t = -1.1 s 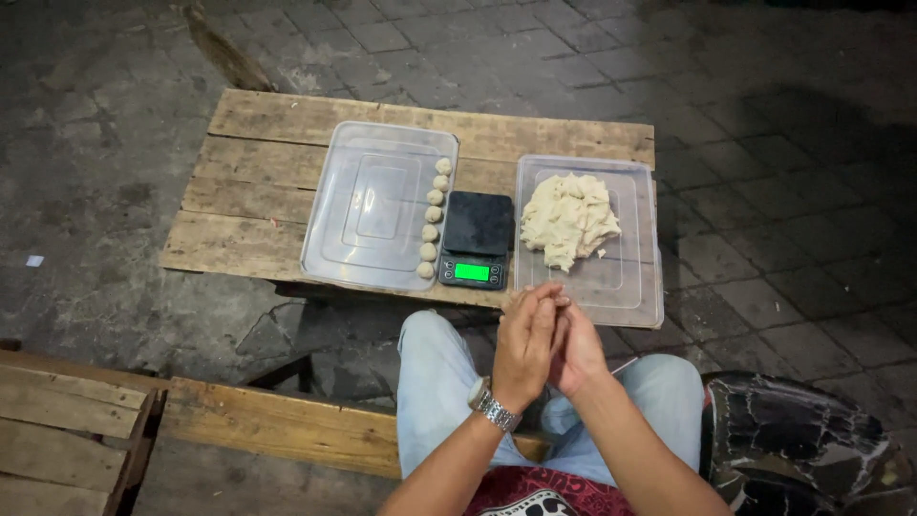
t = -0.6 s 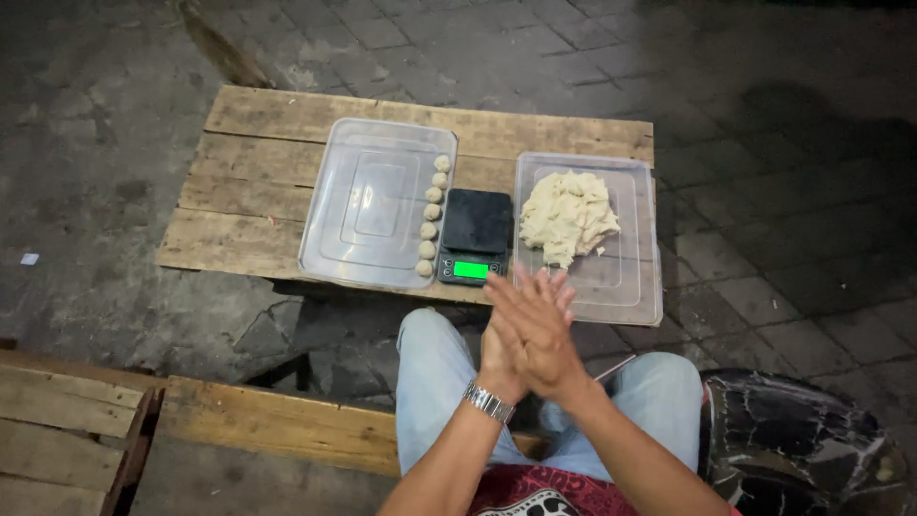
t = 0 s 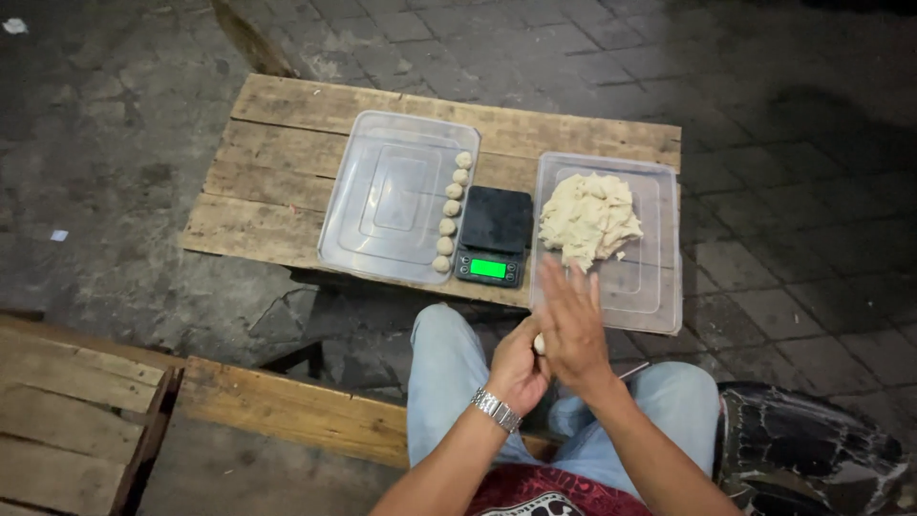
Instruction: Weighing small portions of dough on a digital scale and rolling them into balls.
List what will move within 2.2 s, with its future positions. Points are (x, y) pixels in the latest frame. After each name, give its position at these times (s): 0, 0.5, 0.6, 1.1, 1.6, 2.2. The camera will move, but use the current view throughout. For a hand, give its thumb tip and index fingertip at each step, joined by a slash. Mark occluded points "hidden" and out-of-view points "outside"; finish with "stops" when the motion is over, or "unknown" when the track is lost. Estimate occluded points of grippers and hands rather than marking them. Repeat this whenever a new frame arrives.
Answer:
small dough ball: (540, 344) (537, 328) (544, 327) (535, 293) (494, 164) (461, 136)
left hand: (531, 314)/(541, 313) (504, 300)/(518, 282) (497, 300)/(506, 281) (509, 338)/(517, 334) (527, 354)/(531, 354) (528, 353)/(533, 349)
right hand: (539, 309)/(538, 271) (544, 291)/(532, 309) (545, 284)/(542, 313) (532, 279)/(532, 277) (487, 165)/(492, 161) (463, 145)/(455, 131)

